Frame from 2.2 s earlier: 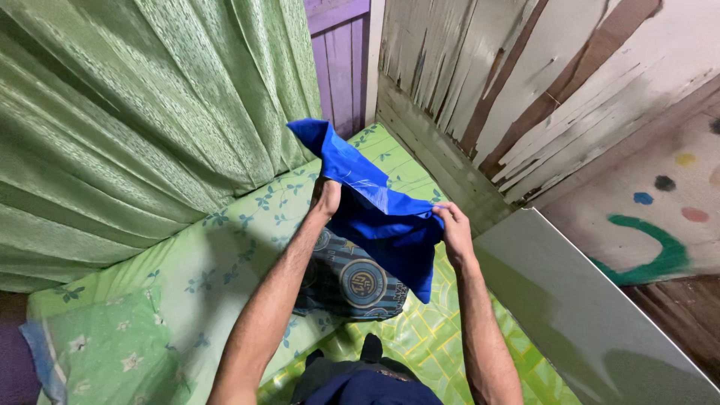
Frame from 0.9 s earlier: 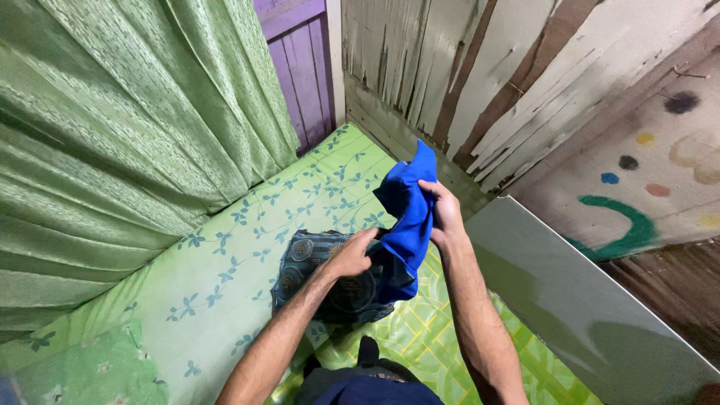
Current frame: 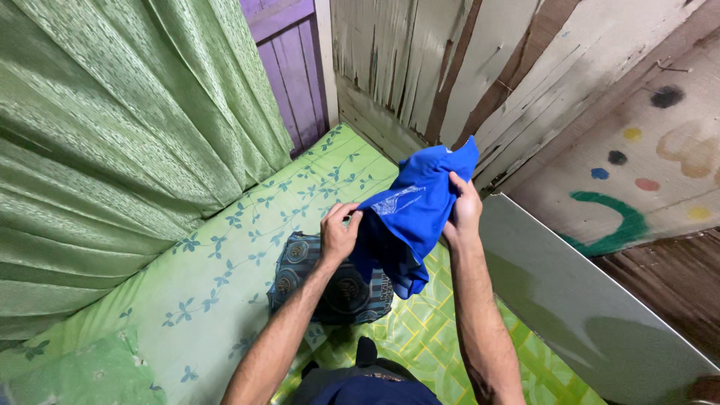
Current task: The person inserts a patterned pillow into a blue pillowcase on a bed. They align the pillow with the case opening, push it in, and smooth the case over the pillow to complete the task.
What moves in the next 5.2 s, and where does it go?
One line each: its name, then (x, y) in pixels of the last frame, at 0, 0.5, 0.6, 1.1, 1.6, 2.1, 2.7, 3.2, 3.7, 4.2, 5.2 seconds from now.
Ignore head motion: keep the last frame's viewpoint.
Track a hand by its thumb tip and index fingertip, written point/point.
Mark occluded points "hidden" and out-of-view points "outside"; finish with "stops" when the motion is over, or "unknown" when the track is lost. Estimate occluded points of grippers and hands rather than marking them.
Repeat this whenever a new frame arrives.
blue pillowcase: (411, 216) (378, 219) (372, 218) (329, 235) (381, 237) (361, 228) (355, 213) (338, 216) (347, 214) (338, 211) (278, 268)
left hand: (359, 212)/(359, 204) (354, 194)/(344, 185) (348, 190)/(339, 180) (339, 196)/(334, 185) (334, 224)/(330, 210) (325, 222)/(313, 198) (294, 214)/(295, 199) (269, 180)/(258, 172) (251, 195)/(258, 186) (259, 190)/(255, 178) (211, 290)/(208, 278)
right hand: (454, 174)/(447, 165) (459, 179)/(484, 169) (450, 178)/(464, 164) (359, 200)/(358, 191) (388, 175)/(386, 175) (424, 171)/(424, 170) (422, 169)/(420, 160) (407, 169)/(411, 165) (423, 166)/(421, 156) (398, 181)/(399, 173) (329, 251)/(331, 257)

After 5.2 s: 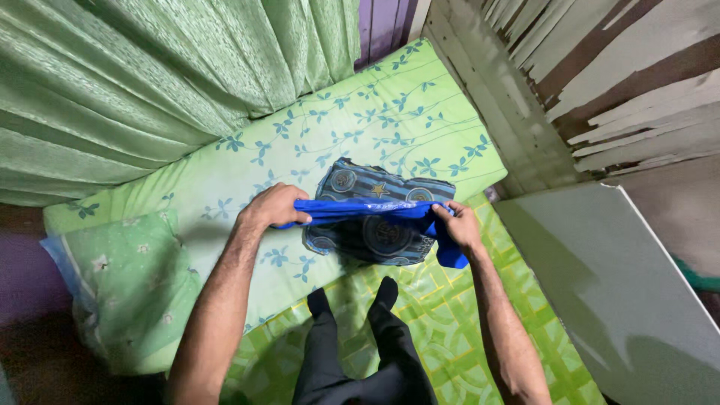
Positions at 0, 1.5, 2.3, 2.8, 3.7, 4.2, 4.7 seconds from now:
blue pillowcase: (377, 214) (334, 234) (326, 238) (321, 236) (327, 232) (338, 226) (340, 218)
striped pillow with Inter logos: (379, 222) (379, 222) (396, 246) (387, 251) (410, 256) (432, 271) (433, 277)
left hand: (307, 222)/(305, 207) (337, 201)/(329, 185) (366, 244)/(350, 220) (338, 236)/(341, 229) (338, 227)/(339, 220) (361, 233)/(362, 227) (422, 241)/(421, 223)
right hand: (434, 207)/(433, 214) (361, 203)/(366, 199) (370, 213)/(368, 192) (365, 213)/(363, 199) (419, 238)/(425, 219) (450, 259)/(458, 243) (451, 268)/(457, 251)

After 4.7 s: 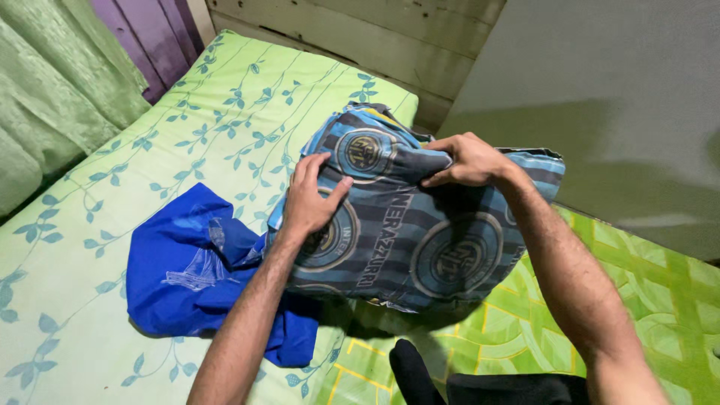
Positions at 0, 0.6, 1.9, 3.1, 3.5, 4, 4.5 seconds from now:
blue pillowcase: (205, 276) (205, 276) (205, 276) (192, 254) (195, 251) (197, 254) (199, 257)
striped pillow with Inter logos: (411, 219) (407, 236) (330, 301) (357, 293) (349, 288) (342, 294) (334, 298)
left hand: (347, 183)/(324, 155) (341, 188)/(315, 161) (280, 288)/(268, 262) (262, 257)/(258, 256) (253, 250)/(240, 230) (247, 247)/(215, 248) (228, 224)/(221, 229)
right hand: (427, 186)/(415, 153) (431, 179)/(419, 154) (262, 257)/(267, 247) (316, 241)/(314, 231) (302, 227)/(312, 219) (307, 235)/(306, 240) (289, 235)/(299, 245)

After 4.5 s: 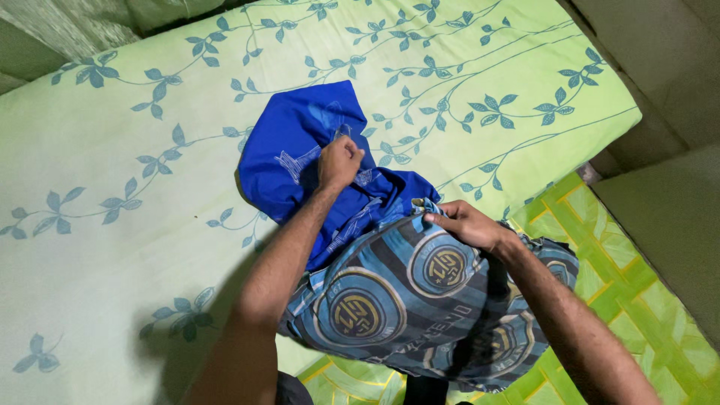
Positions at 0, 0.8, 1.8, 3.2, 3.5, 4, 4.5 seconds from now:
blue pillowcase: (321, 171) (315, 142) (313, 137) (311, 142) (311, 139) (316, 137) (324, 133)
striped pillow with Inter logos: (428, 306) (425, 274) (437, 260) (434, 264) (434, 261) (437, 253) (438, 259)
left hand: (361, 154)/(352, 154) (410, 139)/(402, 136) (383, 168)/(376, 161) (360, 188)/(361, 178) (385, 175)/(374, 166) (407, 153)/(405, 141) (399, 154)/(402, 140)
right hand: (427, 218)/(429, 232) (393, 186)/(386, 175) (411, 146)/(418, 146) (381, 182)/(407, 156) (422, 145)/(432, 128) (450, 136)/(446, 139) (437, 166)/(447, 167)

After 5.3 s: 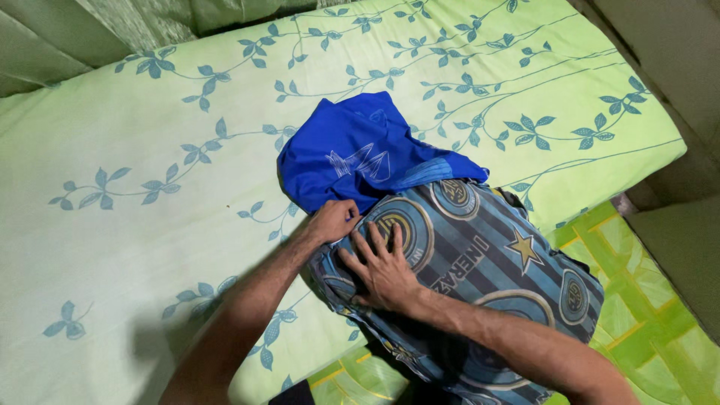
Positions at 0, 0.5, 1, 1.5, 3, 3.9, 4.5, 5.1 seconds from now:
blue pillowcase: (354, 155) (352, 158) (354, 172) (359, 176) (352, 165) (360, 167) (369, 184) (372, 170)
striped pillow with Inter logos: (461, 287) (476, 288) (497, 288) (493, 293) (474, 288) (475, 296) (479, 296) (468, 291)
left hand: (359, 219)/(355, 215) (366, 226)/(365, 220) (379, 240)/(379, 225) (362, 234)/(360, 219) (357, 234)/(349, 218) (387, 232)/(375, 222) (398, 267)/(387, 264) (456, 213)/(446, 192)
right hand: (357, 300)/(339, 247) (406, 264)/(393, 244) (477, 239)/(473, 206) (454, 246)/(442, 215) (369, 262)/(363, 230) (418, 216)/(415, 202) (435, 243)/(432, 230) (480, 193)/(493, 175)

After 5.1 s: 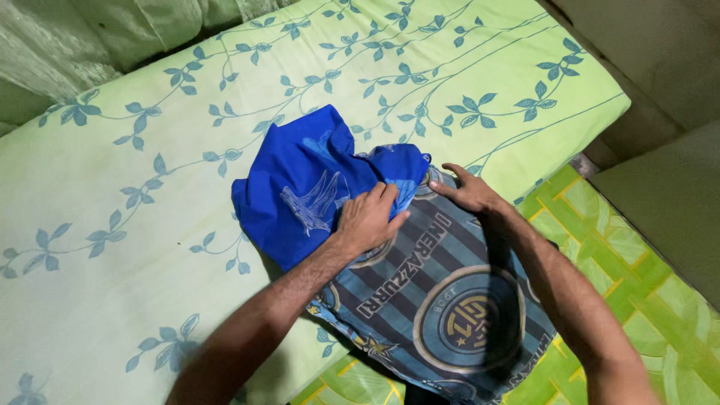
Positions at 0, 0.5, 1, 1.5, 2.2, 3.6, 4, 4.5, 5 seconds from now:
blue pillowcase: (315, 186) (325, 188) (316, 167) (314, 181) (326, 202) (333, 209) (351, 204) (342, 194) (357, 170)
striped pillow with Inter logos: (439, 287) (446, 276) (476, 290) (464, 286) (456, 305) (459, 307) (460, 303) (464, 297) (449, 269)
left hand: (406, 215)/(393, 195) (442, 170)/(427, 149) (393, 145)/(381, 142) (381, 219)/(374, 212) (365, 214)/(373, 190) (323, 152)/(321, 127) (400, 184)/(380, 170) (420, 219)/(421, 207) (380, 213)/(377, 198)
right hand: (433, 188)/(446, 167) (449, 185)/(455, 161) (403, 191)/(417, 154) (382, 229)/(390, 211) (408, 214)/(409, 162) (444, 204)/(456, 214) (471, 200)/(477, 190) (437, 209)/(456, 204) (463, 161)/(470, 166)

